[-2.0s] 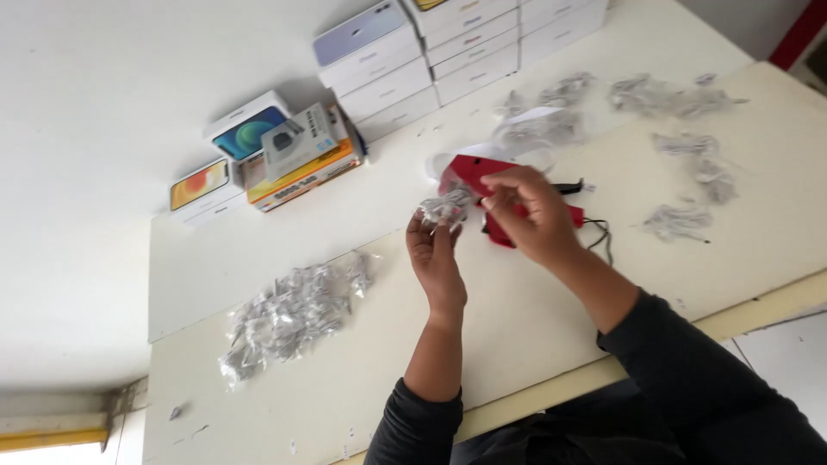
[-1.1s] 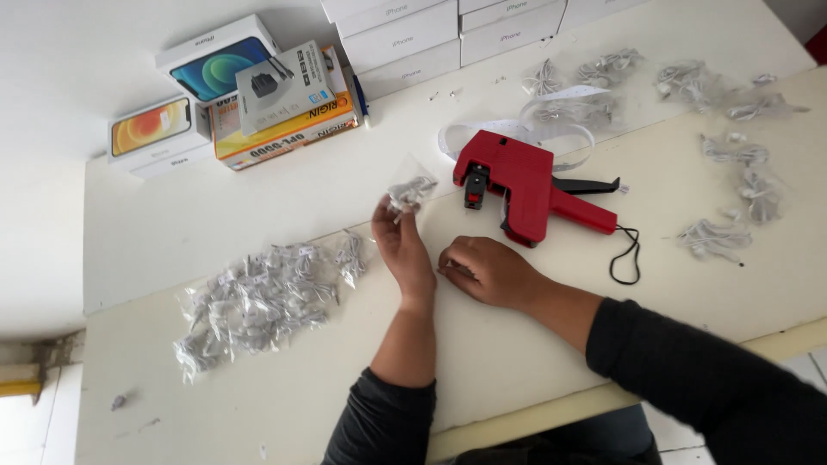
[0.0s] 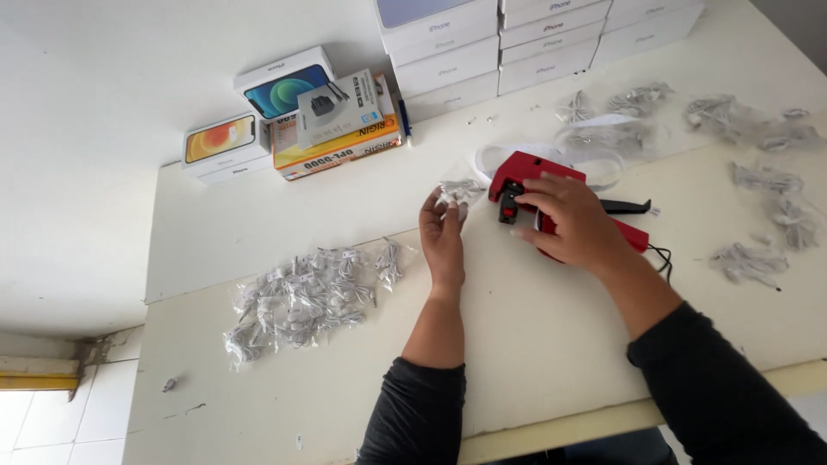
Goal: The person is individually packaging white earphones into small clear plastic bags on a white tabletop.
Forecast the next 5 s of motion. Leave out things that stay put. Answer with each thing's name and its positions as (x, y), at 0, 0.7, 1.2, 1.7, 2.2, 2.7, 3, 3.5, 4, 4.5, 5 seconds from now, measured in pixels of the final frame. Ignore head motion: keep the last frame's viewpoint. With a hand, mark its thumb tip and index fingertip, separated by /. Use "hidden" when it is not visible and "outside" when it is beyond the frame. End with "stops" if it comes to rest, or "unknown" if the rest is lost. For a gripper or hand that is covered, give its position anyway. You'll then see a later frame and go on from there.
white earphones: (456, 194) (502, 206) (516, 207) (504, 210) (535, 214) (497, 218) (488, 200) (529, 223) (508, 224) (491, 225) (511, 225)
small clear plastic bag: (457, 189) (505, 205) (516, 204) (506, 206) (535, 214) (506, 220) (509, 206) (530, 220) (537, 220) (512, 210) (524, 215)
red price label gun: (545, 189) (614, 157) stops
left hand: (450, 204)/(436, 189) (484, 214)/(480, 196) (517, 231)/(496, 192) (501, 226)/(487, 202) (518, 232)/(511, 218) (473, 214)/(474, 216) (463, 214)/(464, 217) (537, 244)/(501, 217) (486, 214)/(495, 214) (457, 216)/(470, 207) (480, 215)/(495, 204)
right hand: (520, 229)/(517, 198) (526, 232)/(528, 188) (531, 231)/(531, 201) (526, 241)/(522, 217) (541, 222)/(541, 222) (535, 230)/(534, 230) (550, 215)/(550, 207) (542, 220)/(545, 213) (566, 194)/(575, 191) (537, 225)/(547, 204) (538, 219)/(543, 218)

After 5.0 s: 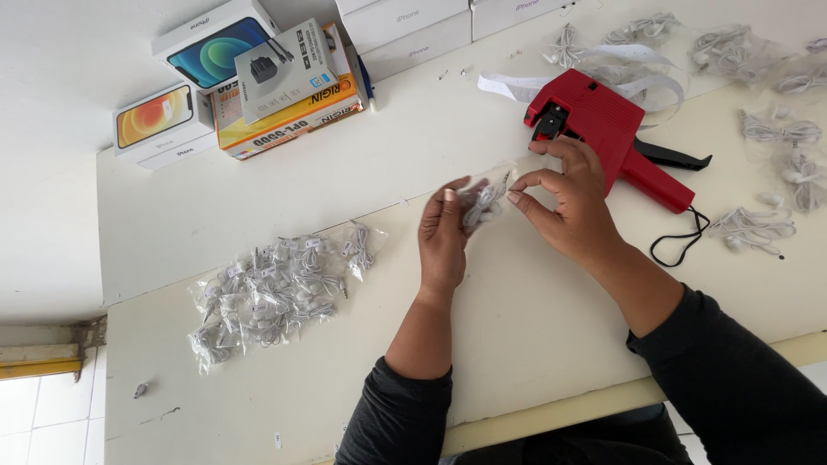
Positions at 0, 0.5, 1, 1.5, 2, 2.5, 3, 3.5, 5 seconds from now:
white earphones: (483, 201) (486, 212) (555, 146) (600, 125) (595, 127) (609, 121) (601, 126) (584, 135) (489, 218)
small clear plastic bag: (498, 189) (496, 207) (530, 186) (530, 186) (530, 186) (541, 192) (563, 222) (555, 224) hidden
left hand: (448, 192)/(465, 178) (447, 193)/(463, 181) (432, 196)/(418, 179) (512, 222)/(519, 215) (575, 242)/(551, 210) (594, 237)/(561, 205) (573, 217)/(544, 203) (546, 219)/(518, 181) (493, 232)/(487, 216)
right hand: (513, 194)/(519, 192) (510, 204)/(507, 190) (571, 153)/(578, 142) (624, 127)/(629, 127) (620, 121)/(622, 131) (631, 113)/(633, 123) (624, 114)/(623, 127) (609, 125)/(604, 132) (506, 220)/(509, 222)

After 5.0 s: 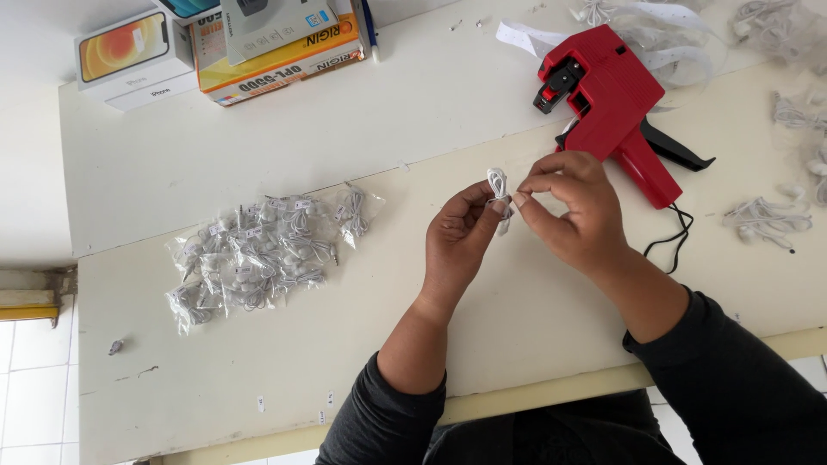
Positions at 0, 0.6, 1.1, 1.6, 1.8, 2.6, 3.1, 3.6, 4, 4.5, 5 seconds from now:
white earphones: (499, 190) (492, 189) (510, 195) (508, 202) (486, 192) (502, 197) (504, 211) (531, 233) (512, 239) stops
white twist tie: (508, 199) (502, 196) (510, 201) (516, 204) (496, 198) (510, 195) (518, 204) (528, 179) (507, 194) (495, 200) (488, 202)
left hand: (502, 206)/(496, 187) (495, 204)/(489, 184) (499, 202)/(501, 185) (497, 207)/(501, 189) (481, 200)/(486, 181) (495, 203)/(496, 186) (498, 209)/(505, 196) (530, 233)/(524, 207) (521, 220)/(507, 188) (490, 204)/(475, 194) (466, 196)/(469, 199)
right hand: (518, 193)/(522, 196) (512, 195)/(509, 185) (513, 198)/(521, 199) (526, 200)/(523, 197) (514, 198)/(517, 187) (518, 192)/(521, 193) (528, 201)/(522, 200) (557, 165)/(555, 164) (529, 181)/(527, 180) (515, 202)/(516, 203) (513, 208)/(512, 206)

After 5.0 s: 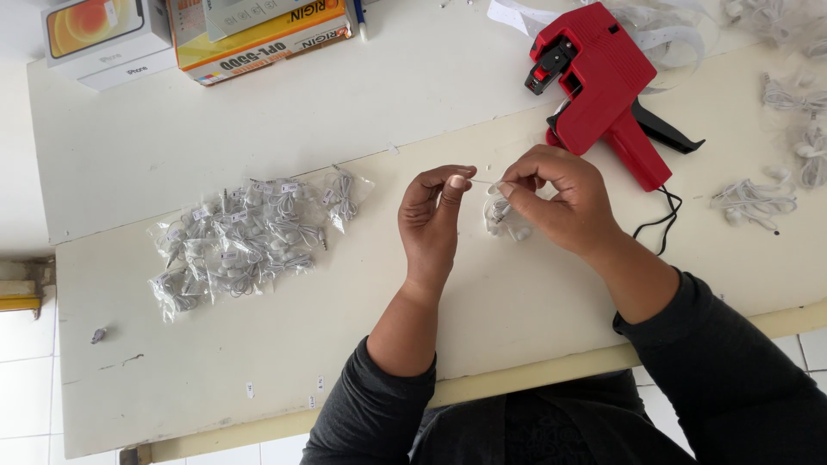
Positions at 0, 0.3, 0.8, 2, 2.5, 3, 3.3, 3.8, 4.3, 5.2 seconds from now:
white earphones: (504, 216) (504, 216) (504, 216) (500, 208) (493, 213) (493, 211) (497, 207) (491, 212) (487, 208) (485, 203)
white twist tie: (481, 182) (487, 183) (474, 190) (499, 128) stops
left hand: (458, 176)/(461, 180) (477, 181)/(469, 182) (457, 172)/(461, 174) (484, 183)/(455, 148) (473, 180)/(434, 144) (474, 177)/(442, 142) (452, 172)/(418, 142) (394, 164)/(382, 142) (441, 165)/(365, 139) (463, 174)/(389, 137)
right hand: (506, 188)/(505, 187) (492, 193)/(493, 175) (484, 197)/(485, 197) (504, 173)/(504, 169) (491, 187)/(490, 180) stops

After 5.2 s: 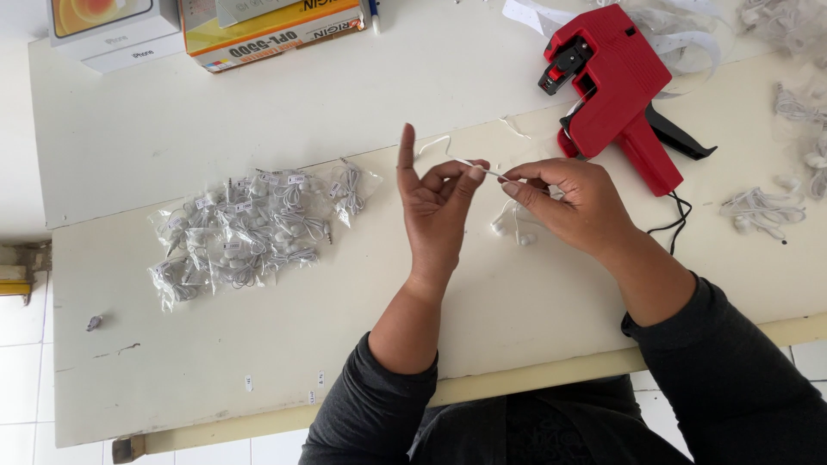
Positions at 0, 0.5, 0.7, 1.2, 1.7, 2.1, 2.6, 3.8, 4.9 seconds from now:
white earphones: (507, 200) (494, 195) (495, 190) (493, 182) (507, 171) (495, 184) (493, 175) (489, 180) (527, 173)
left hand: (478, 172)/(403, 131) (411, 155)/(360, 138) (409, 153)/(364, 137) (437, 160)/(370, 138) (444, 163)/(391, 144) (446, 162)/(388, 134) (472, 167)/(415, 133) (449, 165)/(398, 134) (534, 210)/(480, 142)
right hand: (506, 187)/(505, 181) (513, 192)/(508, 200) (511, 189)/(504, 199) (507, 185)/(505, 185) (520, 170)/(514, 172) (512, 189)/(509, 194) (511, 183)/(508, 187) (507, 192)/(505, 197) (519, 172)/(527, 179)

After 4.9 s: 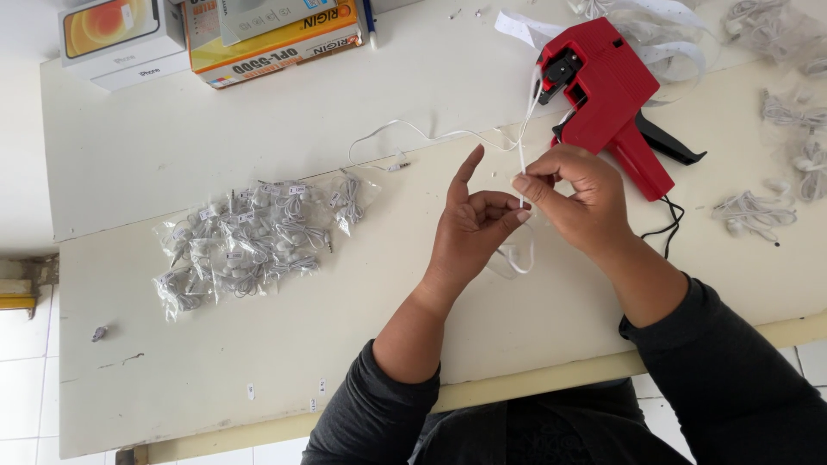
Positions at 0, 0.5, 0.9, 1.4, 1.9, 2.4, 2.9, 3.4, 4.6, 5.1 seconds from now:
white earphones: (521, 181) (491, 190) (461, 185) (512, 163) (535, 178) (485, 191) (492, 195) (527, 188) (479, 185) (489, 185)
left hand: (529, 216)/(475, 151) (489, 190)/(444, 147) (400, 166)/(359, 151) (494, 192)/(422, 139) (544, 234)/(495, 159) (477, 189)/(421, 145) (480, 190)/(417, 147) (539, 227)/(501, 162) (479, 190)/(464, 152) (498, 196)/(486, 164)
right hand: (513, 180)/(521, 187) (498, 213)/(501, 193) (503, 207)/(493, 205) (526, 179)/(513, 174) (545, 167)/(536, 164) (511, 233)/(491, 204) (505, 231)/(503, 241) (533, 183)/(523, 189) (505, 223)/(497, 186) (512, 207)/(519, 190)

